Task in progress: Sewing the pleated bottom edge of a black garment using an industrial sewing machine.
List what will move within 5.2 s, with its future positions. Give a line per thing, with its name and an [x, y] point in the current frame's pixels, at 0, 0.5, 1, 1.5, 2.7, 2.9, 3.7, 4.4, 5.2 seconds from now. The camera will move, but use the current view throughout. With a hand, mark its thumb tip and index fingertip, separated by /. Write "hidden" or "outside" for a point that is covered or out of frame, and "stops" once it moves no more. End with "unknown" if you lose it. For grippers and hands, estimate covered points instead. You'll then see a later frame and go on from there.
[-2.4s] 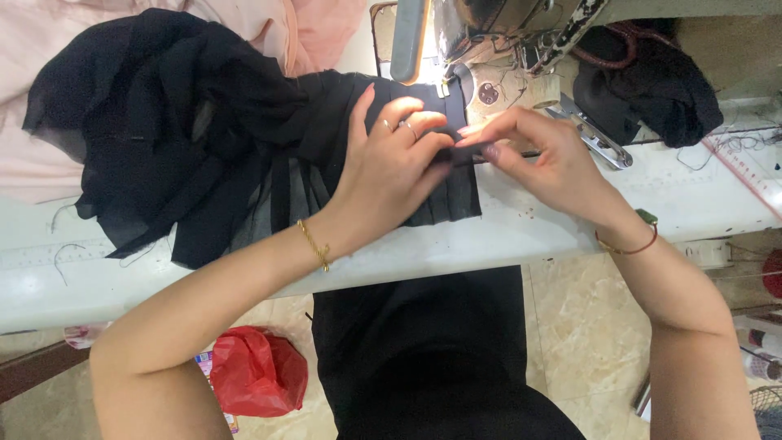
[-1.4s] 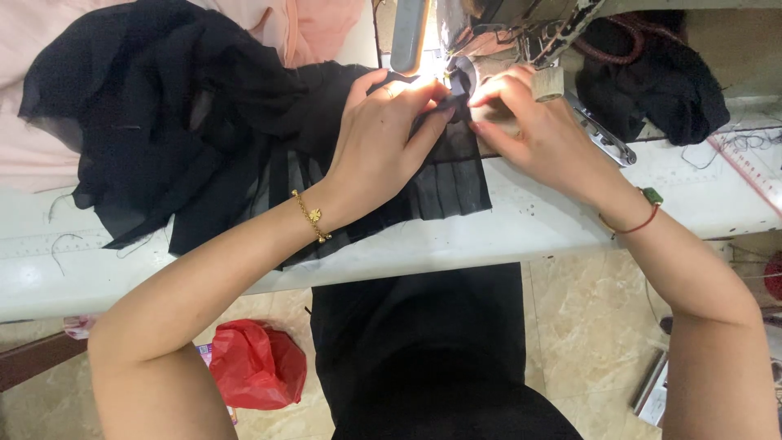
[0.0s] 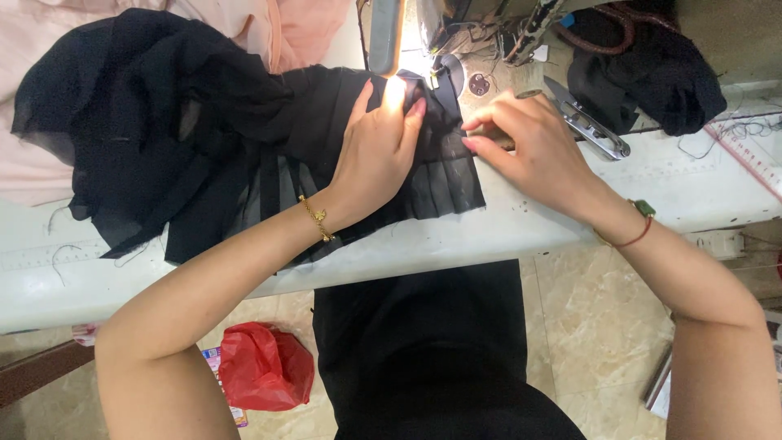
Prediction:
left hand: [419, 110]/[410, 101] [410, 102]/[401, 101] [412, 103]/[400, 105] [407, 94]/[403, 84] [450, 172]/[436, 129] [448, 213]/[441, 151] [422, 221]/[443, 154] [420, 212]/[438, 151] [413, 195]/[429, 141]
right hand: [468, 146]/[474, 133] [475, 133]/[484, 131] [485, 190]/[475, 150] [463, 249]/[442, 192] [469, 240]/[456, 199] [487, 154]/[481, 135] [469, 146]/[450, 109] [476, 88]/[467, 68] [465, 65]/[457, 51]

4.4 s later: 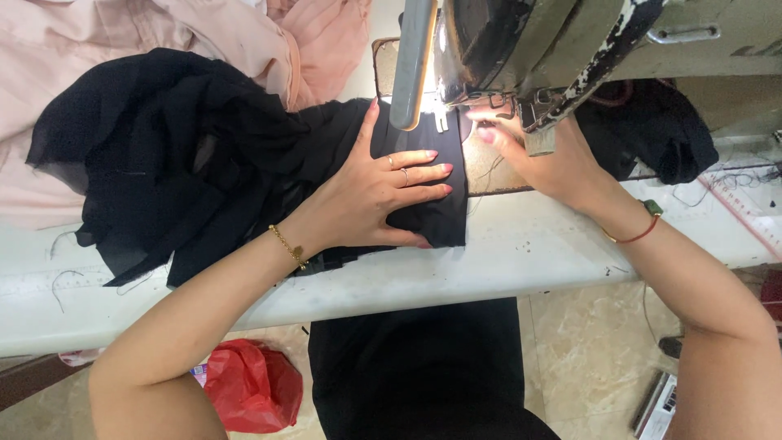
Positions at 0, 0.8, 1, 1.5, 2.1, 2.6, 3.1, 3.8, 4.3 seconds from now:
left hand: [426, 249]/[445, 192] [420, 233]/[436, 181] [420, 229]/[438, 175] [423, 222]/[439, 165] [420, 201]/[436, 154] [421, 200]/[437, 146] [420, 199]/[418, 185] [415, 163]/[418, 145] [440, 172]/[437, 164]
right hand: [483, 135]/[475, 115] [470, 105]/[462, 90] [471, 108]/[462, 93] [464, 100]/[461, 84] [488, 79]/[477, 94] [471, 100]/[467, 98] [465, 186]/[455, 157] [470, 162]/[471, 154] [476, 163]/[470, 151]

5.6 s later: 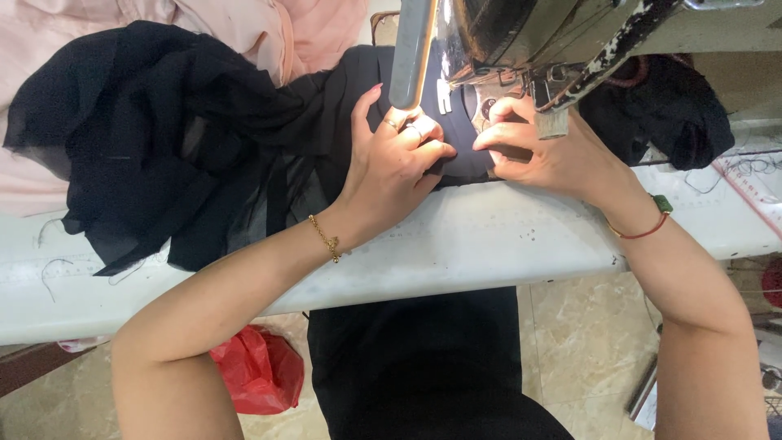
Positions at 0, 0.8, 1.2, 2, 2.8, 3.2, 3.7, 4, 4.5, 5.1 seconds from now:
left hand: [436, 170]/[446, 155] [427, 170]/[450, 151] [431, 164]/[455, 145] [421, 192]/[442, 155] [417, 192]/[445, 153] [415, 188]/[444, 152] [410, 183]/[440, 154] [409, 181]/[440, 153] [407, 169]/[441, 145] [406, 163]/[438, 136]
right hand: [496, 159]/[485, 146] [498, 155]/[486, 143] [493, 155]/[486, 143] [474, 149]/[462, 122] [476, 143]/[466, 120] [482, 90]/[469, 70] [456, 70]/[454, 65] [463, 77]/[458, 67] [472, 69]/[457, 46] [503, 45]/[466, 48]

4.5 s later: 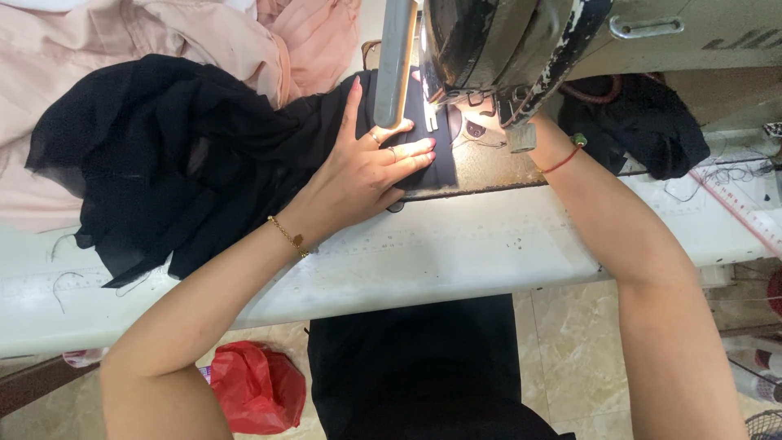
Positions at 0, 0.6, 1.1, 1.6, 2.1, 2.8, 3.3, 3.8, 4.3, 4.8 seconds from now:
left hand: [398, 184]/[429, 161] [397, 179]/[426, 153] [395, 177]/[426, 149] [407, 180]/[425, 146] [408, 165]/[422, 145] [402, 160]/[416, 144] [398, 164]/[412, 148] [421, 205]/[424, 163] [427, 237]/[433, 168] [419, 223]/[428, 175]
right hand: [458, 91]/[444, 71] [485, 69]/[451, 72] [489, 71]/[447, 69] [466, 115]/[463, 98] [436, 190]/[437, 150] [453, 158]/[444, 154] [450, 169]/[443, 158] [451, 190]/[442, 169] [452, 188]/[446, 173] [457, 97]/[456, 89]

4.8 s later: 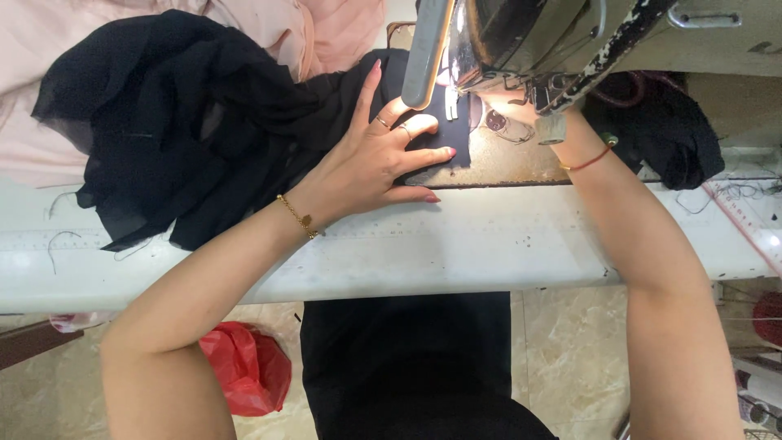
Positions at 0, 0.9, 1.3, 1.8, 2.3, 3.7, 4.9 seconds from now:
black pleated garment: [246, 121] [257, 132] [254, 137] [259, 140] [256, 137] stops
left hand: [437, 206]/[450, 157] [445, 192]/[459, 145] [446, 186]/[458, 144] [448, 178]/[461, 143] [445, 171]/[460, 141] [425, 152]/[458, 138] [426, 154]/[444, 154]
right hand: [481, 82]/[479, 74] [497, 85]/[482, 68] [504, 95]/[501, 81] [526, 128]/[520, 112] [479, 169]/[482, 150] [491, 171]/[478, 159] [477, 155]/[476, 136]

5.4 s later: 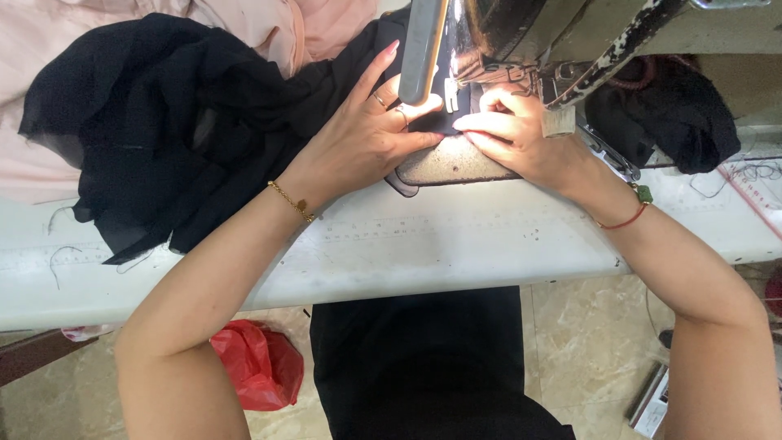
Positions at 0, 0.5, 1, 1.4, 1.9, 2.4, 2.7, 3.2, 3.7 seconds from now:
left hand: [421, 140]/[439, 140] [418, 142]/[440, 142] [432, 182]/[446, 130] [430, 183]/[446, 131] [432, 169]/[444, 121] [433, 163]/[447, 114] [434, 159]/[448, 110] stops
right hand: [470, 139]/[465, 122] [474, 148]/[463, 129] [484, 153]/[468, 133] [483, 159]/[471, 134] [482, 145]/[469, 125] [484, 145]/[463, 124] [482, 143]/[470, 122] [554, 160]/[572, 113] outside/[781, 179]

